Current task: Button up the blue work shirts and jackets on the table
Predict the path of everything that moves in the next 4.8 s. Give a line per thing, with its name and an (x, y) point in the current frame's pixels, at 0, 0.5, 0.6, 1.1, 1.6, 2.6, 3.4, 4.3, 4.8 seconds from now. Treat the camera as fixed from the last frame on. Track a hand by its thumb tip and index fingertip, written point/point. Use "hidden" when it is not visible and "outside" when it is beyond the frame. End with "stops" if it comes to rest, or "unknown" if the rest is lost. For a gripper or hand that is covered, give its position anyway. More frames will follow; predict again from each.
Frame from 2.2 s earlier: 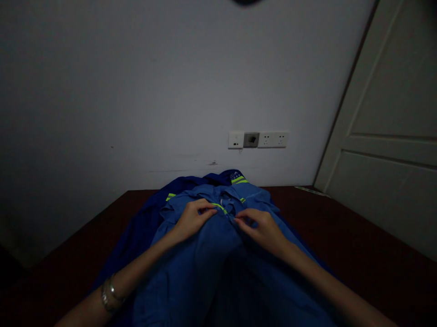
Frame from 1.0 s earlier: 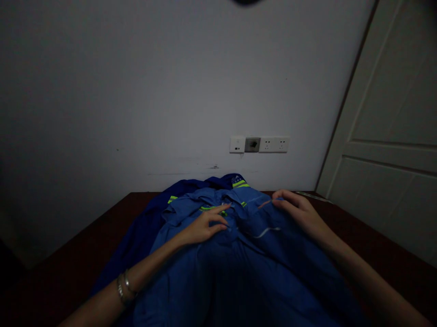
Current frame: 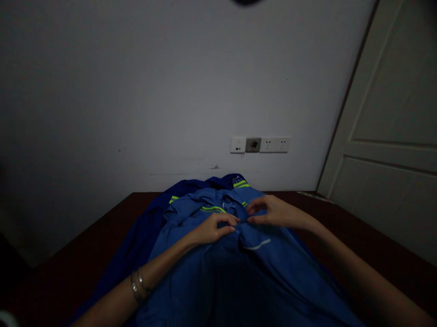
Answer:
left hand: (238, 231)/(237, 232) (230, 223)/(233, 223) (227, 218)/(230, 218) (230, 228)/(231, 229) (229, 224)/(232, 225) (232, 232)/(231, 233) stops
right hand: (252, 221)/(248, 216) (239, 229)/(240, 234) (239, 223)/(240, 229) (238, 215)/(240, 225) (238, 219)/(235, 227) (236, 227)/(233, 235) (243, 226)/(233, 229) (240, 232)/(234, 231) (240, 231)/(234, 230)

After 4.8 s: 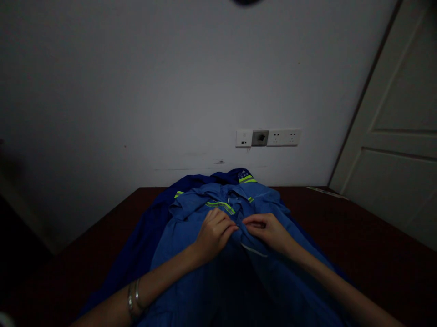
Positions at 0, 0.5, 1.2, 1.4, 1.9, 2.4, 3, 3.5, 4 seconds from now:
left hand: (237, 227)/(236, 228) (235, 226)/(236, 228) (234, 225)/(236, 228) (234, 224)/(236, 228) (233, 222)/(236, 227) (234, 227)/(235, 210) (235, 231)/(238, 228) stops

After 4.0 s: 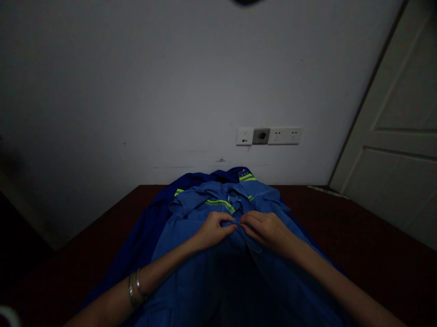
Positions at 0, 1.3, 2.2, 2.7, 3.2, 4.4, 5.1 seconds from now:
left hand: (236, 227)/(239, 224) (240, 229)/(241, 231) (239, 226)/(241, 228) (240, 225)/(240, 227) (239, 222)/(244, 217) (238, 219)/(239, 220) (237, 220)/(238, 218)
right hand: (245, 226)/(242, 226) (245, 227)/(243, 229) (247, 226)/(244, 226) (248, 225)/(244, 225) (246, 222)/(243, 222) (245, 219)/(242, 217) (247, 212)/(245, 211)

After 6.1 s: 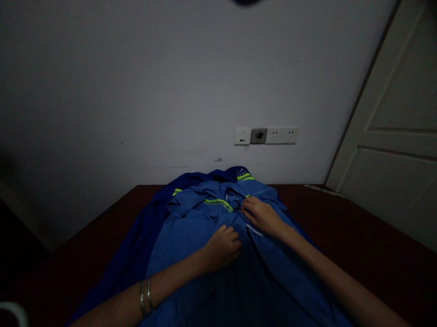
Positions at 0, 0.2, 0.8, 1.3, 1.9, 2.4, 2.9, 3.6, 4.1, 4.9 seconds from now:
light blue work shirt with neon stripes: (236, 252) (236, 251) (238, 254) (232, 269) (235, 291) (237, 288) (239, 292) (238, 280) (239, 293) (245, 300)
left hand: (240, 252)/(238, 249) (240, 251)/(240, 249) (242, 250)/(242, 251) (231, 238)/(232, 239) (230, 266)/(231, 264) (235, 263)/(235, 257) (232, 285)/(228, 276) (229, 272)/(227, 266) (237, 275)/(235, 267) (249, 274)/(246, 268)
right hand: (244, 211)/(243, 212) (244, 211)/(242, 212) (247, 215)/(243, 211) (237, 236)/(227, 221) (238, 270)/(235, 262) (243, 267)/(239, 258) (272, 252)/(262, 235) (261, 247)/(258, 246) (256, 258)/(245, 237) (252, 260)/(248, 254)

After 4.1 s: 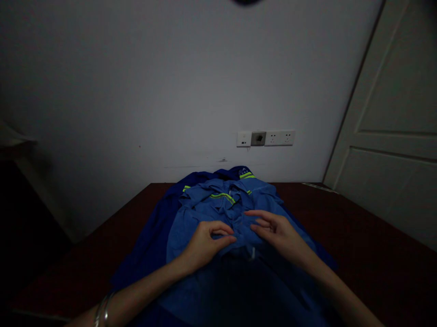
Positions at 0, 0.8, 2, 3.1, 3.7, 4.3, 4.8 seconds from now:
left hand: (237, 238)/(236, 235) (246, 237)/(244, 236) (236, 234)/(236, 225) (239, 230)/(240, 227) (239, 225)/(238, 224) (238, 218)/(241, 222) (236, 218)/(239, 221)
right hand: (250, 226)/(243, 215) (248, 227)/(246, 227) (242, 236)/(237, 232) (246, 233)/(241, 224) (243, 229)/(241, 224) (248, 231)/(240, 226) (246, 231)/(241, 227)

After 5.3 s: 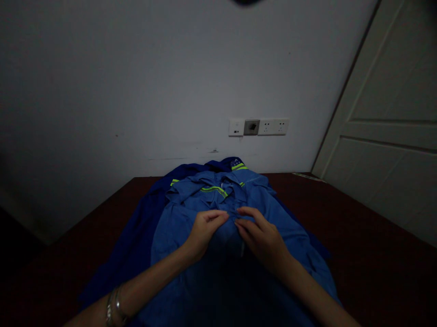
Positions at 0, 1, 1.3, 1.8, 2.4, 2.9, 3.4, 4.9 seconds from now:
left hand: (230, 215)/(233, 218) (230, 217)/(229, 229) (233, 213)/(229, 223) (235, 229)/(234, 227) (233, 231)/(237, 231) (233, 232)/(239, 230) (231, 232)/(232, 236) (234, 237)/(233, 235)
right hand: (242, 227)/(236, 223) (239, 224)/(235, 222) (242, 231)/(233, 229) (244, 234)/(232, 229) (238, 227)/(234, 228) (241, 226)/(237, 228) (237, 225)/(234, 226) (235, 229)/(231, 231)

